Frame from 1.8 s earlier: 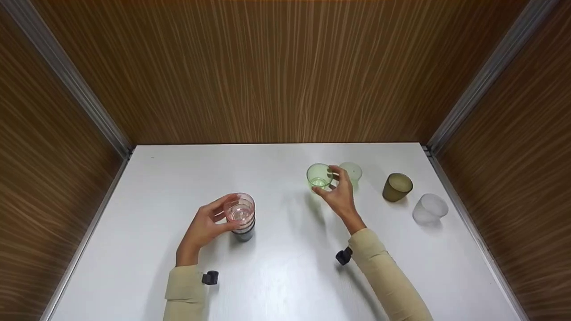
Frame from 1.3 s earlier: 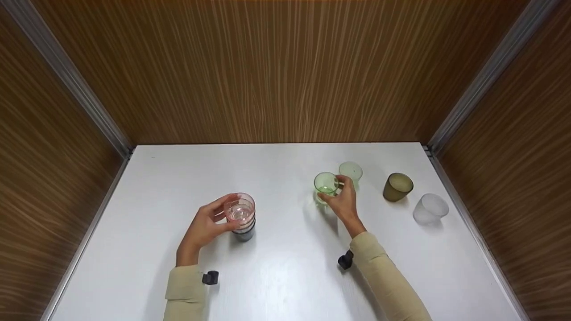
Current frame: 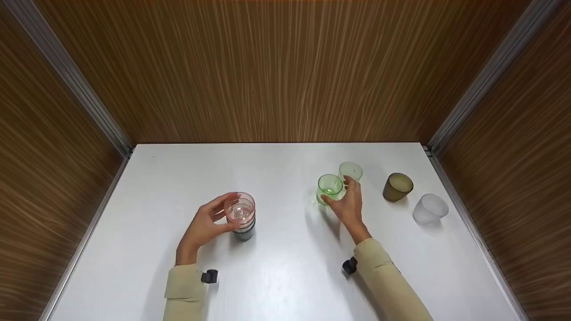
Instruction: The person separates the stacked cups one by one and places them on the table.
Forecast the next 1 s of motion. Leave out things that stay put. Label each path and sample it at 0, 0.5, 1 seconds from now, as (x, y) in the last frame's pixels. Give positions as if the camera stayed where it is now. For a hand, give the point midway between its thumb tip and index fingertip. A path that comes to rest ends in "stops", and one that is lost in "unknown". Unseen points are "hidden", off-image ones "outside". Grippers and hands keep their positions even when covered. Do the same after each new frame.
right hand: (338, 184) (328, 179) (302, 181)

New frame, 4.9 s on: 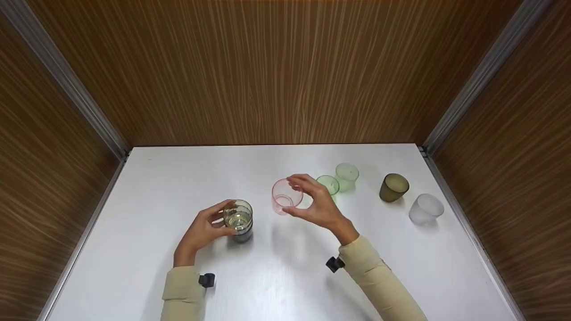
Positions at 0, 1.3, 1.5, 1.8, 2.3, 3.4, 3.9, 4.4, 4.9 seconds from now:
clear pink cup: (286, 196) (329, 203) (334, 204) (341, 205) (353, 207) (363, 212) stops
right hand: (288, 193) (331, 199) (336, 200) (344, 200) (355, 203) (367, 207) (368, 206) (362, 199) (333, 202)

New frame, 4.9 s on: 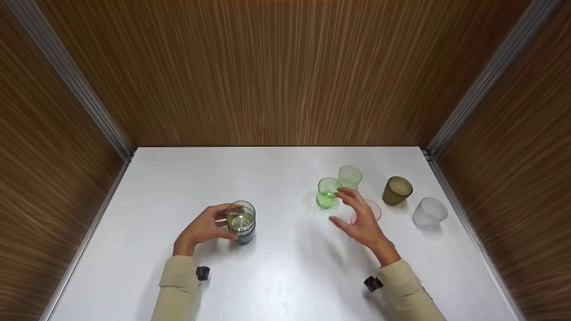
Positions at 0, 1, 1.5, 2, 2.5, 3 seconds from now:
right hand: (336, 204) (282, 202) (256, 209) (247, 212) (246, 214) (250, 206)

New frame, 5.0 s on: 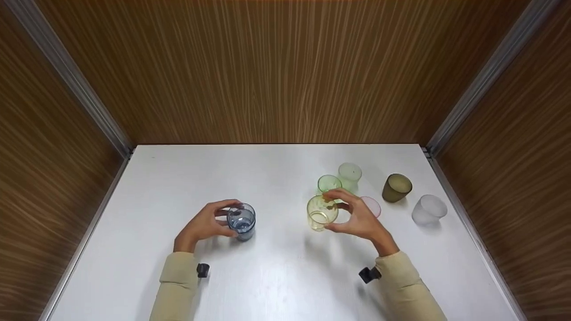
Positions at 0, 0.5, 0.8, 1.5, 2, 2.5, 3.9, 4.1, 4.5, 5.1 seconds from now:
clear yellow cup: (322, 212) (350, 219) (366, 225) (393, 235) (401, 239) (407, 243) stops
right hand: (329, 210) (357, 216) (374, 222) (401, 232) (410, 235) (416, 238) (430, 224) (418, 219) (382, 212) (324, 216)

